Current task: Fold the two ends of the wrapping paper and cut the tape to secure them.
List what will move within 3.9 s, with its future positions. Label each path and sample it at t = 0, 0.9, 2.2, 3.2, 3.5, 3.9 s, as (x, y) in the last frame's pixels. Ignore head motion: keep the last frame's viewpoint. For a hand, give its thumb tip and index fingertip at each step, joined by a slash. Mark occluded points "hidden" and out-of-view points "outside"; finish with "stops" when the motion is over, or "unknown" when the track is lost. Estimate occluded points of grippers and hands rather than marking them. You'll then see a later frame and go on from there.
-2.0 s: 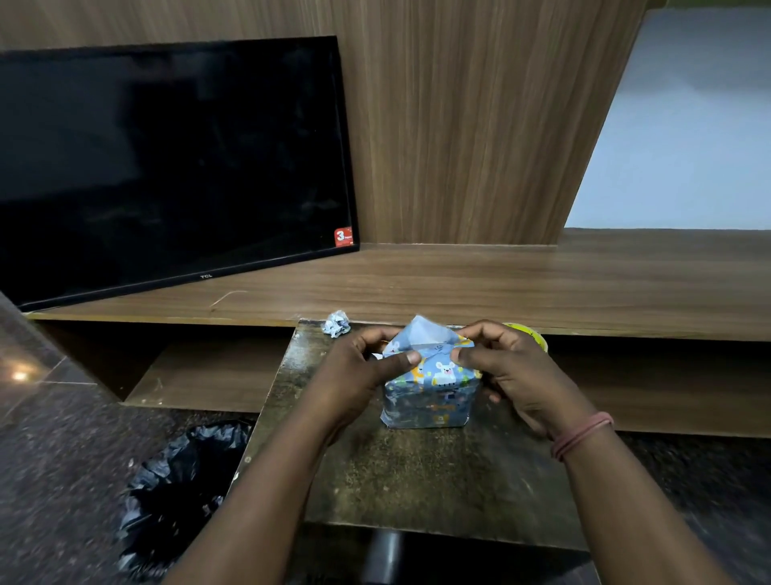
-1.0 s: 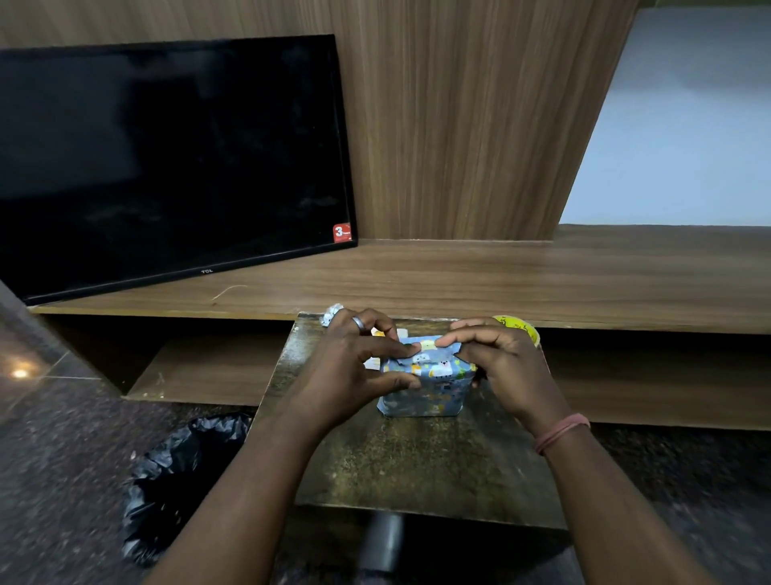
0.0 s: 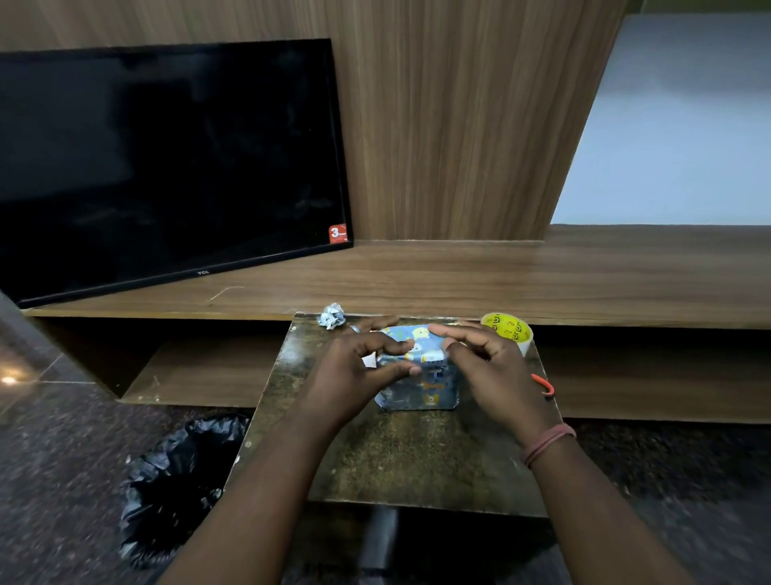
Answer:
box wrapped in blue patterned paper: (418, 369) (421, 362) (425, 359) (437, 411) (445, 421) (444, 426)
clear tape roll with yellow core: (507, 333) (507, 333) (502, 335) (501, 335) (489, 329) (459, 314)
left hand: (422, 369)/(413, 348) (411, 360)/(408, 340) (419, 354)/(410, 337) (434, 468)/(446, 388) (417, 478)/(455, 399) (443, 450)/(455, 358)
right hand: (447, 343)/(429, 330) (468, 339)/(450, 308) (492, 355)/(507, 361) (504, 359)/(498, 342) (497, 353)/(490, 335) (469, 330)/(468, 321)

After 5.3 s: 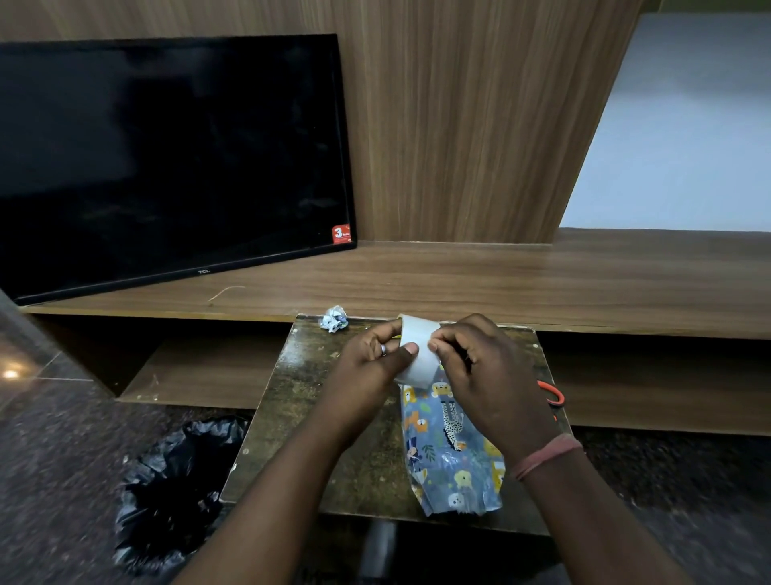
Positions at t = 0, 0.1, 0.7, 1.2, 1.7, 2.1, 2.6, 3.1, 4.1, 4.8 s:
clear tape roll with yellow core: (418, 350) (419, 352) (417, 350) (416, 353) (419, 344) (412, 341) (346, 323) (291, 329) (338, 347) (381, 356)
left hand: (412, 346)/(416, 328) (411, 347)/(415, 328) (413, 361)/(417, 331) (414, 361)/(407, 316) (405, 352)/(418, 323) (400, 348)/(405, 317) (346, 319)/(317, 278) (289, 317)/(255, 289) (343, 344)/(322, 308) (377, 361)/(376, 317)
right hand: (439, 341)/(436, 346) (440, 341)/(440, 347) (429, 347)/(434, 348) (460, 341)/(462, 340) (480, 327)/(463, 319) (461, 332)/(460, 333) (430, 346)/(422, 337) (350, 387)/(343, 385) (359, 347)/(362, 326) (401, 346)/(402, 355)

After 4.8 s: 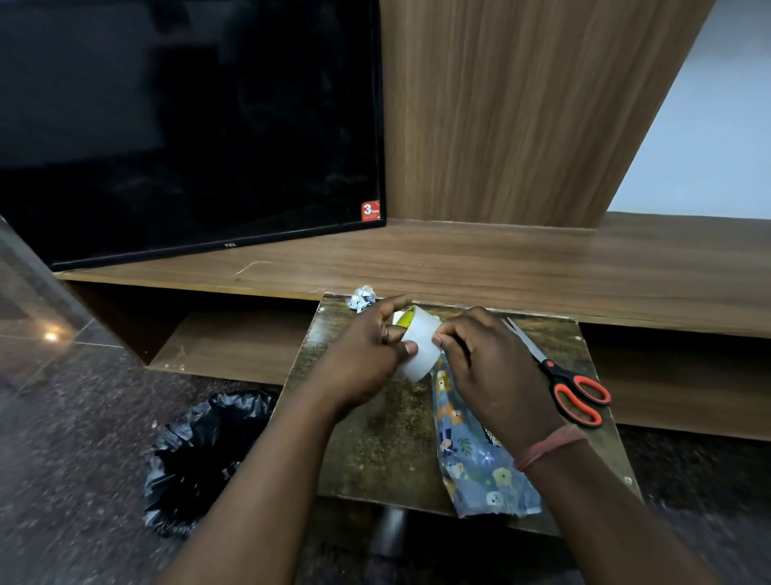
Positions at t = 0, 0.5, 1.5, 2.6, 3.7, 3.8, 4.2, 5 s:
clear tape roll with yellow core: (417, 341) (425, 346) (431, 344) (431, 346) (431, 352) (430, 354) (413, 351) (307, 349)
left hand: (412, 347)/(411, 300) (408, 348)/(424, 304) (414, 346)/(431, 308) (408, 331)/(445, 319) (450, 341)/(451, 346) (449, 342)/(449, 350) (428, 331)/(424, 347) (319, 287)/(321, 316)
right hand: (440, 332)/(440, 341) (454, 335)/(458, 344) (435, 336)/(447, 327) (451, 341)/(455, 346) (460, 351)/(452, 333) (462, 357)/(452, 339) (435, 347)/(432, 340) (363, 404)/(367, 399)

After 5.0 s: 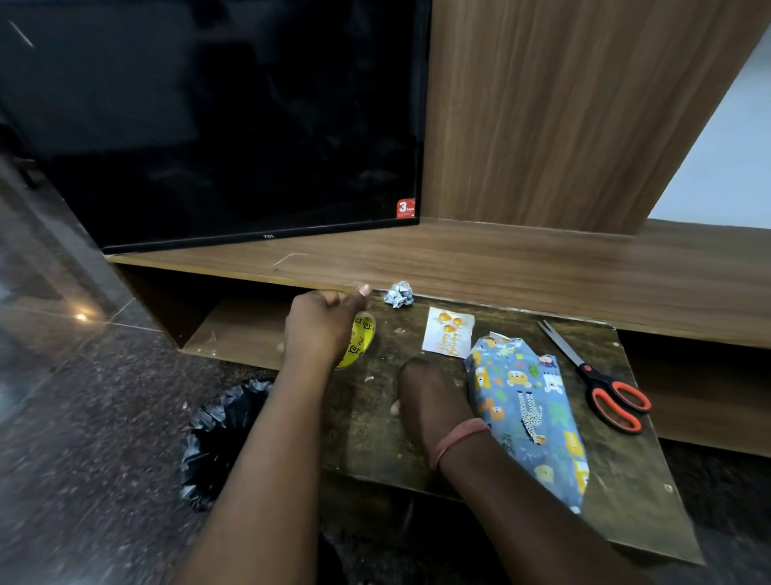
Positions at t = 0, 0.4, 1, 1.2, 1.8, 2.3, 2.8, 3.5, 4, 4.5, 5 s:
clear tape roll with yellow core: (354, 338) (397, 338) (476, 318) (480, 319) (464, 339) (464, 339) (470, 346) (471, 341) (473, 346) (478, 337) (474, 327)
left hand: (369, 279)/(368, 307) (397, 268)/(407, 294) (451, 330)/(458, 286) (453, 333)/(472, 291) (460, 329)/(473, 322) (461, 332)/(478, 325) (464, 335)/(485, 329) (460, 336)/(484, 324) (462, 340)/(483, 327) (461, 337)/(485, 319) (467, 335)/(489, 317)
right hand: (402, 395)/(405, 391) (470, 322)/(465, 326) (456, 323)/(492, 301) (474, 320)/(497, 306) (477, 330)/(476, 317) (477, 331)/(474, 331) (486, 329)/(485, 340) (487, 324)/(483, 326) (491, 323)/(486, 336) (486, 322)/(489, 315) (493, 322)/(489, 331)

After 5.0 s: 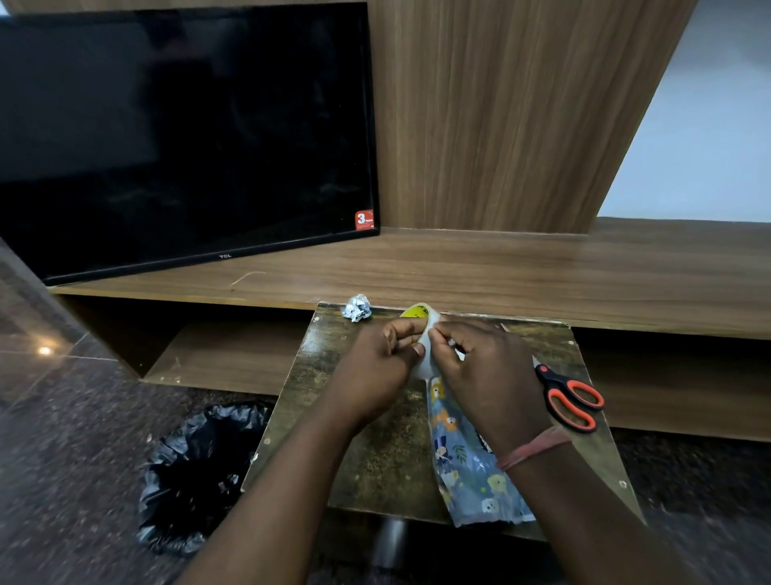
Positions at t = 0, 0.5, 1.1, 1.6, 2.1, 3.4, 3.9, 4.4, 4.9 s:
right hand: (438, 332)/(437, 341) (451, 325)/(452, 338) (446, 332)/(442, 342) (447, 338)/(449, 352) (439, 333)/(437, 348) (444, 335)/(440, 337) (445, 334)/(443, 330) (444, 336)/(443, 342) (438, 337)/(441, 337)

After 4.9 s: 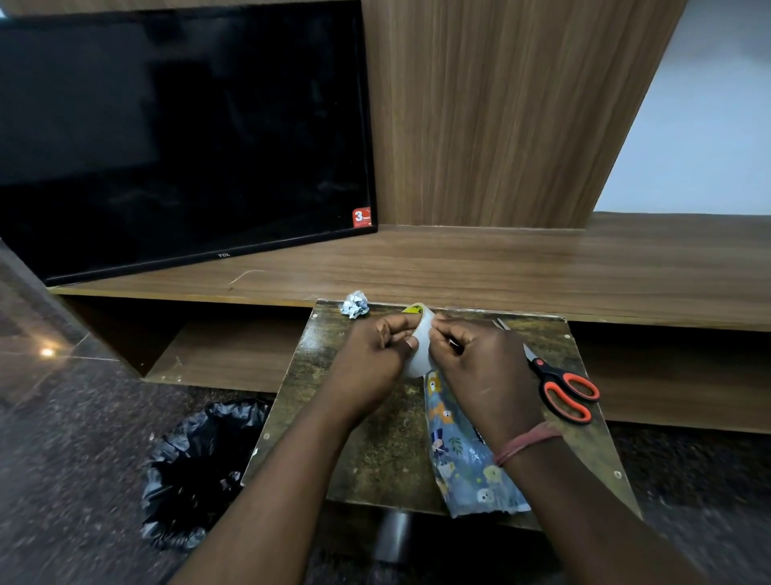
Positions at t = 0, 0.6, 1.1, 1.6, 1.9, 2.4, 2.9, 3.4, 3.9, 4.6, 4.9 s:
clear tape roll with yellow core: (419, 339) (422, 341) (422, 336) (422, 336) (423, 340) (424, 339) (422, 340) (426, 345) (433, 328) (427, 335) (430, 337)
left hand: (411, 339)/(435, 321) (412, 342)/(435, 324) (408, 338)/(427, 319) (409, 339)/(431, 319) (409, 341)/(429, 323) (411, 338)/(428, 320) (406, 341)/(427, 323) (417, 342)/(433, 323) (409, 334)/(427, 313) (425, 345)/(434, 321) (430, 347)/(442, 325)
right hand: (433, 331)/(436, 331) (444, 332)/(449, 348) (435, 334)/(442, 314) (439, 330)/(444, 343) (441, 331)/(443, 345) (439, 332)/(440, 322) (441, 339)/(439, 337) (449, 337)/(451, 345) (442, 334)/(449, 313) (447, 334)/(448, 341) (450, 344)/(451, 343)

